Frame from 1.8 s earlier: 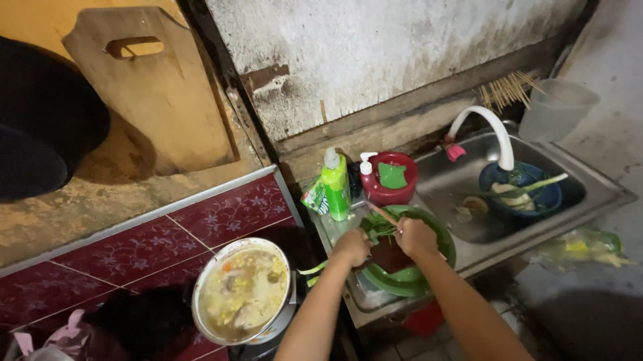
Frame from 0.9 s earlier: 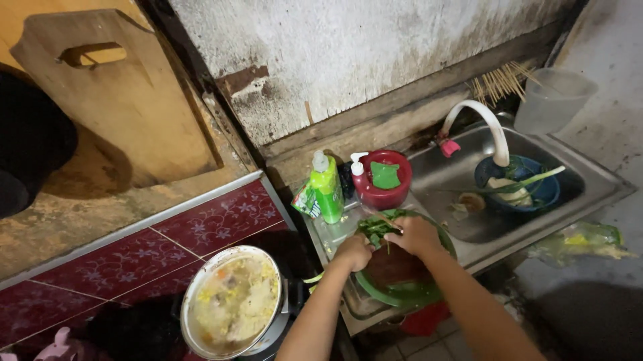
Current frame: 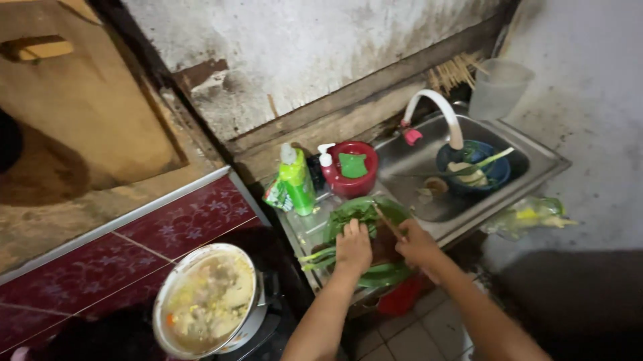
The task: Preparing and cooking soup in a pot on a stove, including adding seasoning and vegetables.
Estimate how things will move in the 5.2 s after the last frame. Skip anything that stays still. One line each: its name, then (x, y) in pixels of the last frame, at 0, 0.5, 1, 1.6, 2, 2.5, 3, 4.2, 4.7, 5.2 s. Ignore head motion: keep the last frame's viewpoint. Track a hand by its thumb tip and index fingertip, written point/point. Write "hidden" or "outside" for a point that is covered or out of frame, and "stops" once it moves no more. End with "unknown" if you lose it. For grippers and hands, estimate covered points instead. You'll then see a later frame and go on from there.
small kitchen knife: (389, 224) (397, 251) (402, 254) (398, 253) (396, 251) (394, 248) (391, 248) (386, 253) (387, 247) (390, 250)
left hand: (365, 242)/(361, 228) (379, 254)/(369, 231) (388, 249)/(380, 233) (374, 252)/(381, 241) (380, 249)/(384, 248) (382, 247)/(385, 243) (379, 246)/(381, 243) (376, 245)/(378, 245) (377, 246)/(381, 245) (376, 243)/(380, 240)
right hand: (395, 245)/(399, 233) (406, 272)/(407, 262) (412, 274)/(412, 262) (410, 272)/(409, 261) (409, 272)/(408, 261) (404, 269)/(406, 264) (403, 270)/(409, 270) (398, 268)/(400, 268) (400, 264)/(402, 265) (405, 270)/(409, 274)

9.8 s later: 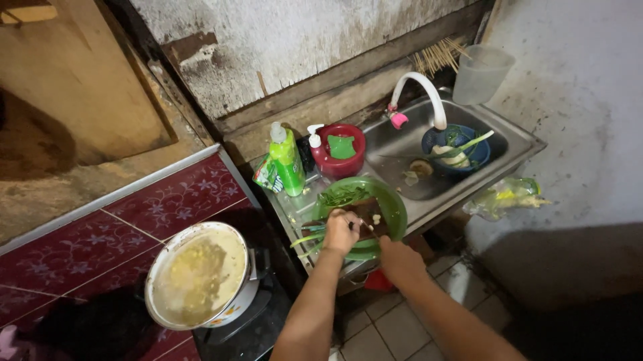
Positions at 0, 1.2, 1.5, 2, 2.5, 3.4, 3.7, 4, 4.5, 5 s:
right hand: (388, 246)/(388, 249) (378, 244)/(379, 245) (382, 245)/(383, 247) (378, 242)/(383, 246) (371, 240)/(376, 240) (383, 238)/(387, 242) (377, 239)/(381, 244) (375, 241)/(378, 244) (379, 244)/(382, 245) (383, 247)/(385, 250)

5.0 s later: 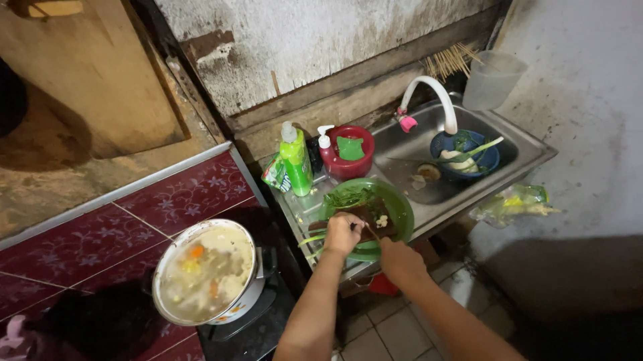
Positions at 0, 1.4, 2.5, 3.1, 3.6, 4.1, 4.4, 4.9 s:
right hand: (387, 250)/(389, 252) (388, 245)/(390, 247) (378, 245)/(382, 246) (386, 252)/(389, 252) (380, 239)/(385, 246) (378, 243)/(383, 247) (383, 243)/(388, 246) (375, 244)/(380, 249)

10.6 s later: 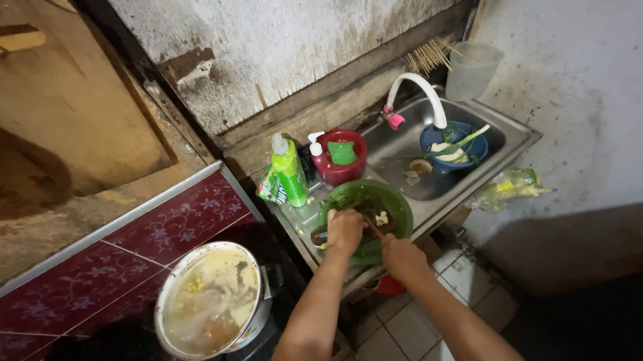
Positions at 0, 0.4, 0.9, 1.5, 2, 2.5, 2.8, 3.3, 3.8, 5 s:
right hand: (386, 242)/(390, 246) (382, 240)/(383, 245) (387, 242)/(389, 244) (381, 240)/(384, 245) (390, 247)/(391, 245) (379, 242)/(383, 244) (375, 242)/(375, 243) (385, 239)/(388, 242) stops

